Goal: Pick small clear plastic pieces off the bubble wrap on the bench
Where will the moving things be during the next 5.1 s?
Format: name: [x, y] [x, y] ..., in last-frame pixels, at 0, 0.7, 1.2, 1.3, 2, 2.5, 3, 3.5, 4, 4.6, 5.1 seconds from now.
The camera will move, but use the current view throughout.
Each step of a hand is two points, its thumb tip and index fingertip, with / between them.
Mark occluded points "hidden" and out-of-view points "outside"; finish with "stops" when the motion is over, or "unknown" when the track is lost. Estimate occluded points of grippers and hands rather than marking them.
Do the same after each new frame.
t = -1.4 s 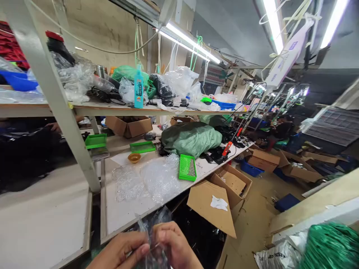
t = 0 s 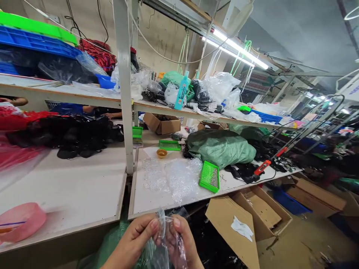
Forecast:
clear plastic bag: [163, 245] [153, 237] [149, 243] [149, 243] [152, 242] [155, 237] [155, 217] [145, 205] [157, 165] [151, 166] [151, 170]
left hand: [161, 218]/[154, 242] [155, 235]/[145, 241] [144, 223]/[140, 252] [140, 218]/[140, 244] [158, 210]/[147, 228] [156, 216]/[143, 231] [144, 199]/[142, 213] [139, 188]/[139, 203] unknown
right hand: [177, 219]/[175, 236] [158, 222]/[163, 236] [160, 218]/[161, 234] [162, 212]/[162, 229] [159, 214]/[161, 227] [157, 212]/[161, 224] [170, 188]/[166, 202] [146, 198]/[147, 209] [153, 160]/[155, 161] [153, 159]/[152, 159] [153, 164]/[152, 165]

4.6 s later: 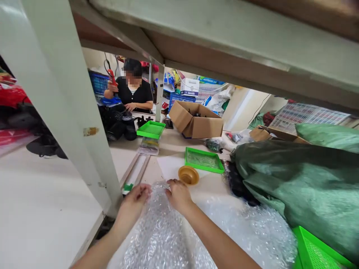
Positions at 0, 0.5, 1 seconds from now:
left hand: [152, 188]/[152, 188] [165, 186]/[161, 185] [163, 186]/[161, 186]
right hand: [168, 188]/[167, 186] [165, 200]/[162, 202] [157, 228]/[159, 233]

